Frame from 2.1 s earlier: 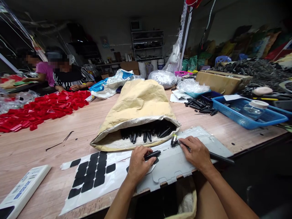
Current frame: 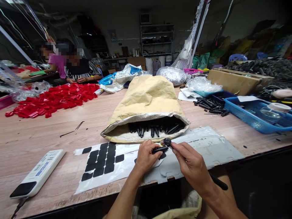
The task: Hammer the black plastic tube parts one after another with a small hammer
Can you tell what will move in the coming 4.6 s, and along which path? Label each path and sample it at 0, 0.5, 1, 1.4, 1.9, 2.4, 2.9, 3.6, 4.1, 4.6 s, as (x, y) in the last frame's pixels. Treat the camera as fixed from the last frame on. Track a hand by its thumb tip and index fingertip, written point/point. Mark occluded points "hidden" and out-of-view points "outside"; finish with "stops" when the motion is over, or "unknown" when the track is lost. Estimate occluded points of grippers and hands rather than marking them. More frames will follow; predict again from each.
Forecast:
small hammer with black handle: (167, 142) (167, 146) (183, 140) (183, 141) (182, 140) (183, 140) (183, 139) (165, 141) (173, 132) (172, 134)
black plastic tube: (159, 150) (158, 151) (160, 149) (174, 190) hidden hidden hidden hidden hidden hidden
black plastic tube: hidden hidden hidden hidden (152, 133) (159, 138) (159, 148) stops
left hand: (160, 152)/(162, 149) (160, 153)/(161, 149) (161, 152)/(160, 149) (174, 195)/(175, 191) (146, 134)/(155, 133) (160, 142)/(162, 139) (160, 151)/(160, 147) stops
right hand: (175, 152)/(168, 144) (178, 152)/(170, 145) (192, 142)/(187, 138) (191, 142)/(187, 138) (191, 142)/(187, 138) (191, 142)/(187, 138) (191, 142)/(187, 138) (175, 150)/(167, 142) (182, 144)/(175, 135) (181, 144)/(174, 135)

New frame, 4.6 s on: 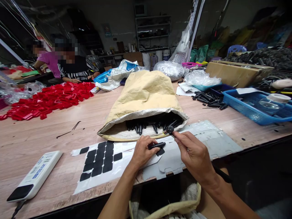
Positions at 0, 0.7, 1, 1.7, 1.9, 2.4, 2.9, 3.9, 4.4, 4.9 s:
small hammer with black handle: (170, 130) (174, 130) (181, 131) (181, 133) (179, 129) (166, 133) (164, 133) (177, 129) (182, 135) (182, 134)
left hand: (159, 148)/(158, 145) (159, 146)/(159, 145) (158, 142)/(158, 147) (158, 142)/(158, 145) (158, 143)/(159, 143) (159, 145)/(159, 147) (159, 146)/(159, 147) (158, 145)/(159, 144) (155, 140)/(153, 149) (158, 144)/(159, 145)
right hand: (179, 140)/(172, 131) (182, 141)/(176, 134) (190, 138)/(185, 132) (191, 137)/(186, 132) (185, 137)/(181, 131) (175, 141)/(168, 135) (173, 143)/(165, 135) (188, 136)/(181, 130) (191, 137)/(187, 133) (192, 137)/(187, 133)

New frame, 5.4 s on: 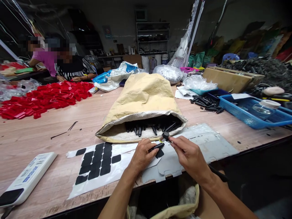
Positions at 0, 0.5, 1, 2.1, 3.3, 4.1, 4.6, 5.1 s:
small hammer with black handle: (166, 136) (171, 130) (178, 133) (179, 137) (180, 138) (180, 135) (157, 145) (170, 135)
black plastic tube: hidden hidden hidden hidden (146, 134) (156, 146) (152, 147) (156, 146)
left hand: (158, 149)/(159, 150) (158, 149)/(158, 152) (158, 149)/(158, 150) (160, 151)/(161, 151) (145, 136)/(149, 136) (158, 150)/(158, 146) (158, 149)/(157, 149) (158, 149)/(158, 146)
right hand: (174, 144)/(167, 138) (179, 143)/(171, 135) (187, 140)/(180, 134) (188, 142)/(184, 137) (188, 142)/(184, 137) (188, 141)/(183, 135) (169, 149)/(161, 144) (179, 143)/(173, 136)

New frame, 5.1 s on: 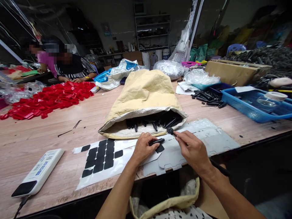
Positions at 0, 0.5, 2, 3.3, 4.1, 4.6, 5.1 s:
small hammer with black handle: (170, 131) (179, 132) (180, 132) (180, 132) (161, 137) (165, 136) (180, 130)
black plastic tube: hidden hidden (134, 124) (158, 142) (156, 143) (156, 143) (157, 141)
left hand: (158, 144)/(159, 142) (157, 140)/(159, 141) (137, 125)/(135, 128) (158, 145)/(158, 142) (158, 145)/(159, 143) (158, 145)/(158, 143) (155, 138)/(154, 148)
right hand: (178, 138)/(173, 132) (188, 134)/(184, 131) (188, 134)/(184, 131) (188, 134)/(186, 131) (170, 145)/(163, 138) (174, 142)/(167, 137) (188, 133)/(184, 130)

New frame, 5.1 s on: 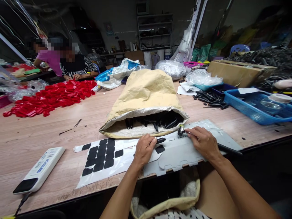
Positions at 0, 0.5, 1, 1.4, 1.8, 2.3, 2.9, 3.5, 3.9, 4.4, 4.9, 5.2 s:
small hammer with black handle: (181, 131) (181, 131) (181, 131) (181, 131) (181, 132) (181, 131) (181, 132) (164, 134) (168, 130) (178, 132) (180, 135) (180, 135)
black plastic tube: (158, 141) (159, 141) (169, 157) hidden hidden hidden hidden hidden hidden hidden hidden hidden
black plastic tube: (128, 123) (128, 123) (128, 123) (128, 123) (128, 123) (131, 123) (159, 142) (158, 142) (158, 142) (160, 141) (159, 139) (164, 147)
left hand: (156, 138)/(154, 148) (156, 138)/(153, 148) (168, 157)/(169, 161) (167, 194)/(167, 193) (136, 128)/(136, 131) (133, 125)/(131, 126) (160, 145)/(160, 141) (159, 144)/(161, 141) (159, 145)/(160, 141) (158, 140)/(160, 142) (156, 137)/(155, 146) (163, 145)/(163, 151)
right hand: (190, 134)/(185, 130) (189, 135)/(185, 131) (189, 134)/(185, 130) (189, 134)/(186, 131) (189, 134)/(186, 131) (189, 134)/(185, 131) (190, 134)/(186, 131) (173, 143)/(165, 135) (177, 140)/(168, 132) (188, 136)/(182, 132) (189, 137)/(184, 133) (189, 137)/(184, 133)

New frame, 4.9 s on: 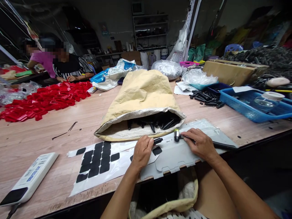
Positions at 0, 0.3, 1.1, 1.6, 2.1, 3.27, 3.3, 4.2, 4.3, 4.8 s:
small hammer with black handle: (177, 136) (177, 136) (177, 136) (177, 136) (177, 135) (162, 132) (163, 132) (176, 136) stops
black plastic tube: (156, 141) (161, 149) hidden hidden hidden hidden hidden hidden hidden hidden
black plastic tube: (129, 125) (129, 125) (129, 125) (132, 125) (155, 142) (154, 142) (154, 142) (154, 141) (155, 141) (170, 169)
left hand: (153, 138)/(152, 148) (160, 147)/(160, 153) (140, 131)/(140, 134) (135, 127)/(133, 127) (156, 145)/(155, 142) (154, 146)/(156, 143) (155, 146)/(156, 143) (152, 138)/(150, 148) (152, 138)/(150, 148) (167, 169)/(167, 172)
right hand: (186, 137)/(181, 133) (186, 137)/(181, 134) (186, 137)/(182, 134) (186, 138)/(181, 134) (186, 137)/(182, 133) (170, 142)/(163, 135) (171, 142)/(164, 134) (185, 135)/(179, 133) stops

